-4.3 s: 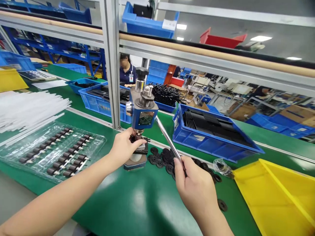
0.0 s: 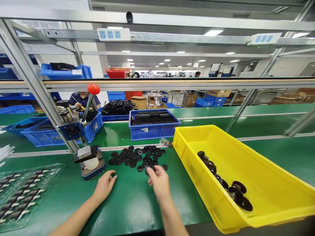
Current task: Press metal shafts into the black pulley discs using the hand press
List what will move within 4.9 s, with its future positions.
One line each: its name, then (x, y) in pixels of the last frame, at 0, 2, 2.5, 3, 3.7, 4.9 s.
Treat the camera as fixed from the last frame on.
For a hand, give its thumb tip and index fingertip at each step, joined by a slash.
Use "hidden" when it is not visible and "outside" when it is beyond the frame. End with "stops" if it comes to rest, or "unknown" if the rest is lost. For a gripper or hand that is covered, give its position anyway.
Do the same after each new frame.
metal shaft with dark cylinder: hidden hidden hidden (25, 193) (104, 181) (101, 184)
black pulley disc: hidden hidden hidden (122, 163) (113, 176) (105, 181)
left hand: (117, 176)/(116, 173) (36, 186)/(44, 178) (36, 198)/(39, 190) (31, 192)/(27, 191) (107, 185)/(109, 181) (106, 186)/(104, 187)

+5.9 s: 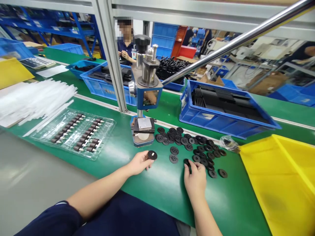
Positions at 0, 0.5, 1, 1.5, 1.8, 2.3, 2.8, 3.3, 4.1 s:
metal shaft with dark cylinder: (149, 157) (149, 156) (149, 158) (149, 163) (149, 162) (149, 163) (149, 163) (149, 163) (152, 160)
black pulley disc: (152, 155) (152, 155) (152, 156) (153, 162) (153, 162) (153, 162) (153, 163) (153, 162) (157, 159)
black pulley disc: (187, 163) (171, 169) (171, 169) (156, 164) (156, 163) (155, 163) (155, 164) (155, 163) (160, 157)
left hand: (156, 161)/(155, 159) (155, 160)/(152, 157) (156, 162)/(155, 161) (156, 168)/(159, 163) (157, 167)/(159, 163) (158, 166)/(160, 163) (157, 166)/(159, 165) (156, 165)/(157, 166) (158, 165)/(153, 159)
right hand: (187, 165)/(190, 161) (166, 172)/(173, 165) (166, 170)/(171, 165) (152, 167)/(157, 159) (151, 168)/(157, 159) (151, 167)/(157, 160) (151, 167)/(156, 161) (151, 166)/(155, 160) (178, 160)/(175, 157)

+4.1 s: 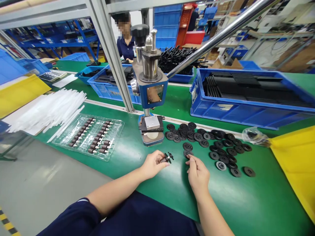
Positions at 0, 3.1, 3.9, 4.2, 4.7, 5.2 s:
steel press lever with red knob: (214, 39) (210, 110) (200, 115) (205, 110) (198, 114) (194, 116)
metal shaft with dark cylinder: (162, 160) (147, 116) (147, 117) (147, 117) (149, 115) (147, 118)
black pulley disc: (167, 158) (149, 114) (148, 114) (149, 114) (151, 113) (149, 116)
black pulley disc: (171, 156) (150, 111) (149, 111) (149, 111) (152, 111) (150, 113)
left hand: (169, 164)/(164, 159) (156, 117)/(154, 116) stops
right hand: (192, 159)/(187, 156) (222, 122)/(232, 117) (213, 133)/(221, 131) (216, 124)/(219, 132) (208, 132)/(205, 130) (208, 131)/(207, 135)

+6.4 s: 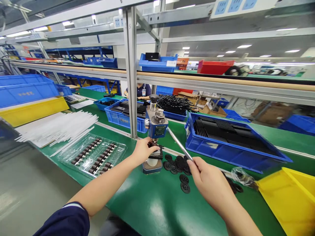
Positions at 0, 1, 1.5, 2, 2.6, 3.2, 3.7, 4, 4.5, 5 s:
steel press lever with red knob: (183, 149) (181, 149) (180, 150) (200, 114) stops
metal shaft with dark cylinder: (152, 145) (151, 146) (152, 147) (151, 161) (163, 201) (161, 204) (160, 206) (158, 205) (158, 209) (156, 208)
black pulley disc: (153, 144) (153, 144) (153, 145) (158, 165) (166, 201) (165, 205) (164, 207) (163, 207) (163, 210) (160, 210)
black pulley disc: (154, 142) (154, 142) (154, 144) (160, 165) (168, 202) (167, 206) (167, 208) (165, 207) (165, 210) (163, 212)
left hand: (159, 147)/(155, 145) (160, 147)/(155, 144) (160, 147)/(155, 145) (159, 163)/(156, 159) (164, 196)/(166, 200) (161, 197)/(164, 204) (161, 196)/(162, 211) (160, 194)/(162, 212) (162, 196)/(160, 215) (160, 194)/(157, 215)
right hand: (189, 162)/(191, 168) (186, 164)/(188, 165) (185, 164)/(189, 167) (206, 184)/(242, 168) (164, 208)/(169, 193) (176, 209)/(176, 209) (176, 210)/(172, 212) (174, 213)/(171, 212) (172, 214)/(168, 215) (168, 223)/(169, 205)

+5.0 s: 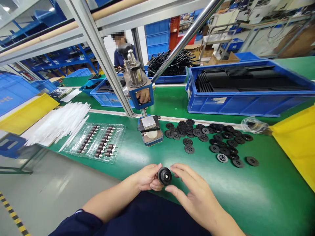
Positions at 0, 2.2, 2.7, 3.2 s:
left hand: (161, 163)/(162, 179) (130, 148)/(132, 146) (112, 152)/(115, 146) (111, 153)/(111, 149)

